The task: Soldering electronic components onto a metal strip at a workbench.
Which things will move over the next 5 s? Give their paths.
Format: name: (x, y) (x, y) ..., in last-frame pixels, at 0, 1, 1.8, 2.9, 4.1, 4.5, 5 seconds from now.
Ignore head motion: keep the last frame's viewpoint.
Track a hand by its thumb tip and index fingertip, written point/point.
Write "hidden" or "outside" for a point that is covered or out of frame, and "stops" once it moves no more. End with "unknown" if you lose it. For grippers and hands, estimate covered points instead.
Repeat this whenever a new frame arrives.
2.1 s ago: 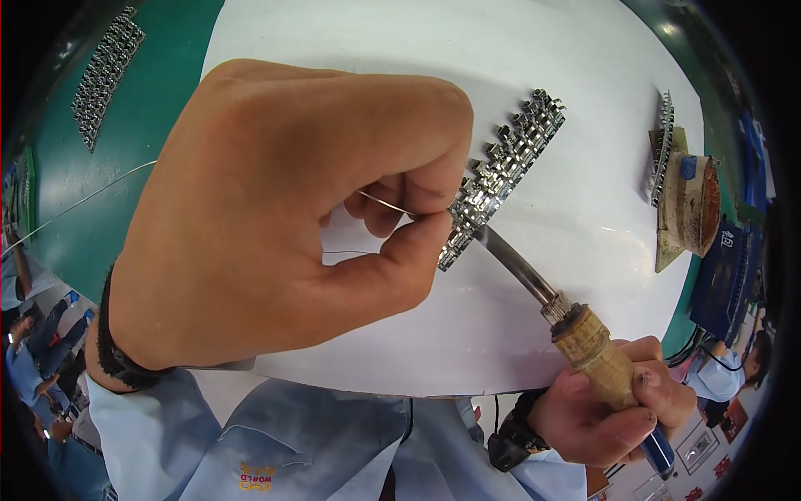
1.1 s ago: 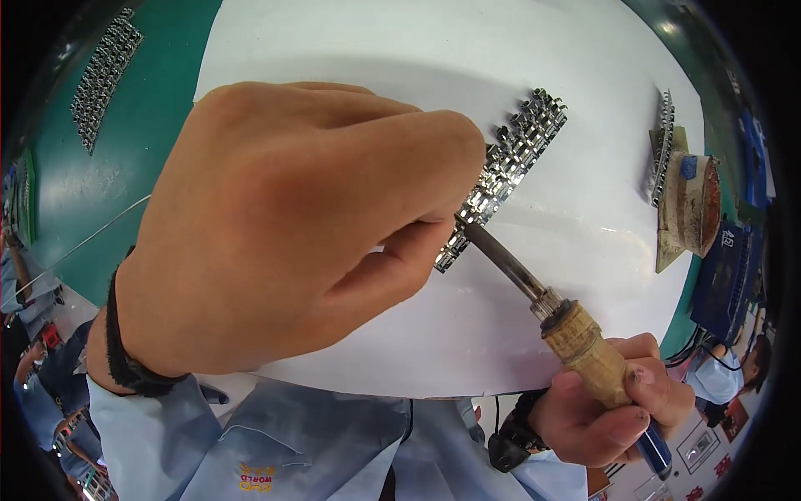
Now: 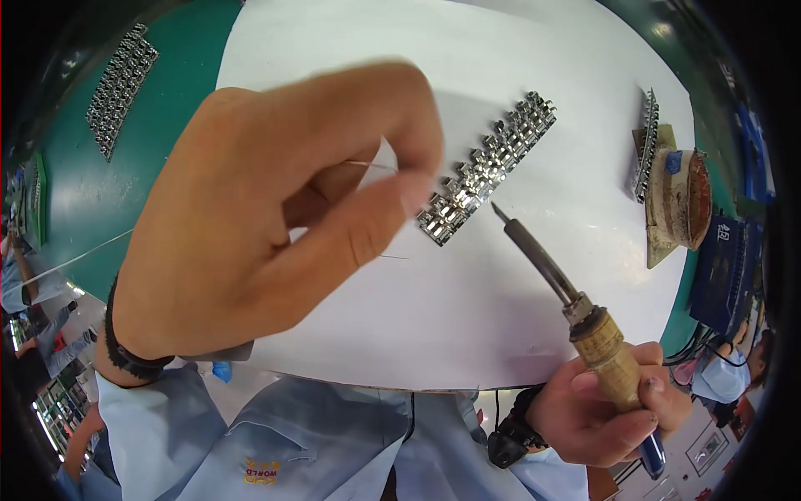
soldering iron with tan and blue handle: (598, 342) (553, 345) (541, 340) (576, 340) (557, 322) (600, 351) (556, 373)
thin silver solder wire: (124, 234) (138, 218) (133, 236) (133, 242) (143, 235) (114, 220) (114, 234)
left hand: (378, 228)/(370, 228) (381, 205)/(371, 207) (377, 211)/(368, 215) (373, 212)/(364, 218) (380, 203)/(371, 203) (383, 164)/(347, 172) (376, 185)/(363, 188)
right hand: (650, 420)/(637, 393) (611, 371)/(580, 369) (598, 390)/(556, 390) (631, 379)/(581, 377) (615, 410)/(636, 356) (628, 455)/(658, 390) (587, 428)/(536, 409)

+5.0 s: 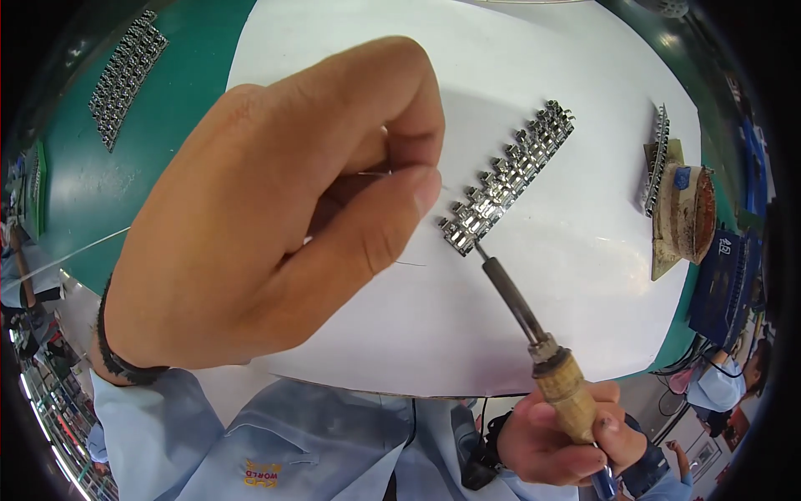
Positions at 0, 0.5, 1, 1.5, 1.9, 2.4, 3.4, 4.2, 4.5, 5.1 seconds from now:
soldering iron with tan and blue handle: (559, 380) (526, 370) (524, 361) (526, 359) (539, 376) (531, 367) (557, 381) (631, 323) (626, 329) (616, 317)
thin silver solder wire: (121, 232) (134, 218) (147, 205) (157, 208) (136, 217) (163, 205) (144, 205) (178, 144) (170, 139) (202, 150)
left hand: (399, 191)/(386, 194) (387, 230)/(381, 224) (388, 218)/(390, 219) (393, 210)/(397, 214) (383, 207)/(372, 209) (398, 230)/(396, 232) (379, 198)/(373, 196) (468, 121)/(460, 113) (466, 121)/(457, 117) (465, 146)/(465, 154)
right hand: (588, 434)/(539, 415) (572, 411)/(510, 409) (573, 403)/(496, 397) (573, 405)/(503, 396) (586, 417)/(523, 401) (577, 409)/(523, 395) (594, 439)/(559, 411) (656, 422)/(686, 355) (654, 432)/(685, 363) (658, 402)/(678, 337)

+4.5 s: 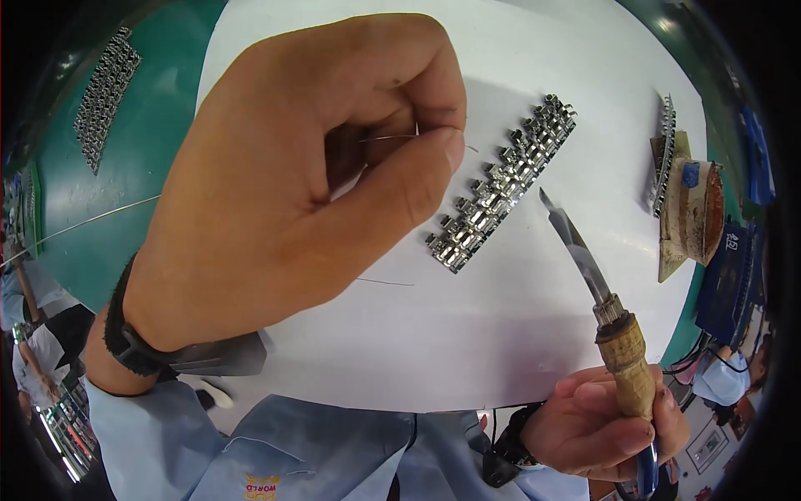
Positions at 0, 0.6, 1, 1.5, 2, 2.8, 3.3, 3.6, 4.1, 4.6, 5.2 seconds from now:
soldering iron with tan and blue handle: (622, 347) (615, 332) (608, 328) (610, 338) (592, 327) (596, 321) (595, 323) (622, 353) (637, 346) (712, 301) (704, 305)
thin silver solder wire: (146, 200) (167, 192) (172, 191) (139, 222) (159, 222) (174, 206) (185, 207) (184, 208) (157, 207) (158, 112) (143, 124)
metal strip with rows of components: (504, 183) (504, 183) (504, 183) (504, 183) (504, 183) (504, 183) (504, 183) (504, 183) (504, 183) (504, 183) (532, 175)
left hand: (444, 146)/(434, 143) (449, 166)/(447, 178) (449, 189)/(450, 202) (419, 150)/(410, 145) (419, 190)/(426, 182) (434, 181)/(444, 184) (430, 188)/(444, 188) (439, 197)/(446, 195) (410, 171)/(419, 162) (467, 135)/(479, 115) (468, 135)/(457, 131)
right hand: (643, 454)/(681, 383) (651, 422)/(677, 353) (632, 417)/(657, 347) (652, 414)/(667, 358) (633, 415)/(658, 349) (639, 404)/(662, 336) (638, 405)/(658, 336) (652, 421)/(669, 359) (648, 434)/(662, 383) (561, 318)/(620, 300) (508, 253)/(571, 235)

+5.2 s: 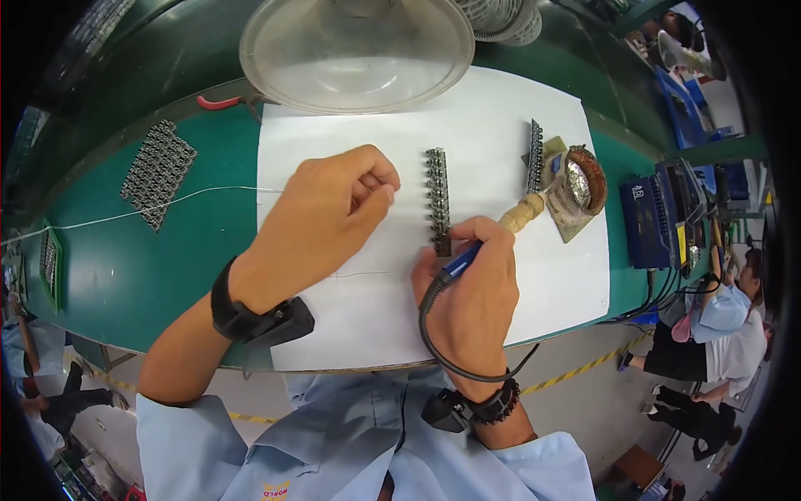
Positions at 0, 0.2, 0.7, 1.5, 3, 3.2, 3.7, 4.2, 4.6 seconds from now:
soldering iron with tan and blue handle: (519, 215) (530, 229) (579, 256) (600, 198) (599, 189) stops
thin silver solder wire: (173, 200) (156, 206) stops
metal strip with rows of components: (438, 203) (431, 213) (423, 230) (412, 230) (421, 216) (421, 219) (429, 254) (427, 301) (424, 316)
left hand: (388, 189)/(383, 189) (403, 203)/(400, 203) (417, 199)/(424, 196) (380, 176)/(407, 194) (392, 169)/(417, 185) (392, 171)/(420, 187) (418, 251)/(439, 222) (425, 331)/(439, 270) (414, 337)/(432, 282)
right hand: (435, 254)/(463, 227) (454, 267)/(476, 247) (476, 292)/(516, 286) (573, 226)/(591, 210) (599, 236)/(582, 223) (601, 238)/(585, 224) (454, 298)/(442, 287) (468, 302)/(446, 293) (452, 320)/(438, 291)

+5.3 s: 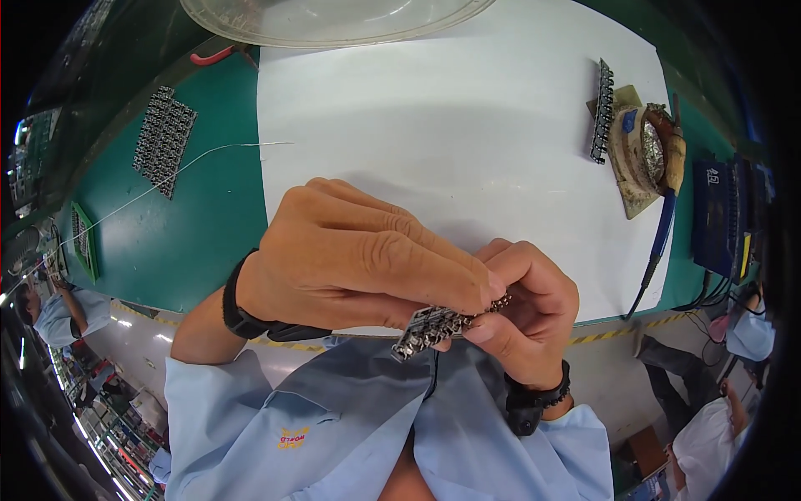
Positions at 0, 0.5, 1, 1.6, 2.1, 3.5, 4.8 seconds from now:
metal strip with rows of components: (446, 324) (442, 326) (444, 324) (450, 319) (452, 302) (443, 360) (446, 341)
left hand: (441, 325)/(458, 297) (438, 312)/(456, 293) (446, 307)/(462, 290) (443, 335)/(467, 281) (443, 320)/(470, 255) (514, 242)/(527, 191) (431, 217)/(447, 173)
right hand: (456, 328)/(470, 291) (453, 327)/(467, 294) (457, 325)/(475, 290) (451, 339)/(500, 259) (453, 329)/(482, 310) (532, 223)/(533, 213) (460, 278)/(481, 235)

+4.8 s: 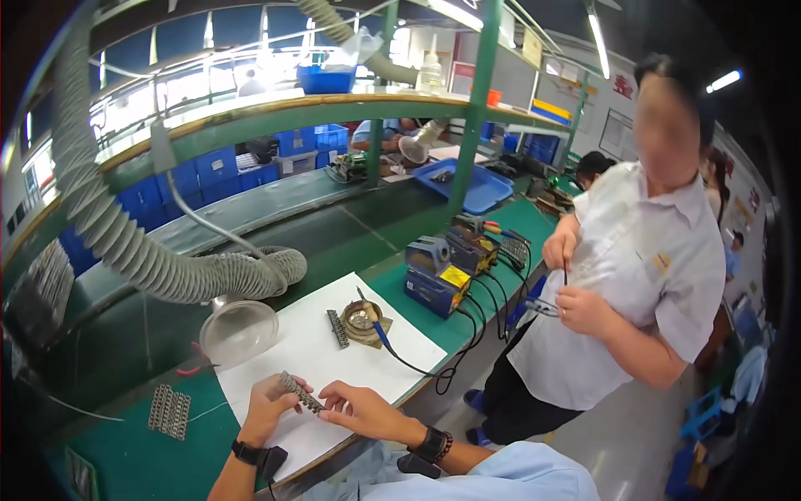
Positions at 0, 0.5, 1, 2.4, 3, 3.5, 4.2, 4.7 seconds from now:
metal strip with rows of components: (302, 395) (289, 397) (286, 379) (384, 382) (478, 282) (522, 273) stops
left hand: (298, 394)/(301, 385) (270, 392)/(278, 390) (256, 372)/(276, 381) (392, 384)/(389, 354) (449, 333)/(436, 293) (249, 404)/(245, 400) (187, 382)/(190, 366) (320, 388)/(323, 372)
right hand: (326, 412)/(325, 396) (347, 411)/(348, 409) (353, 417)/(353, 417) (409, 402)/(416, 386) (458, 385)/(459, 367) (567, 397)/(568, 381) (511, 417)/(506, 420) (385, 394)/(387, 399)

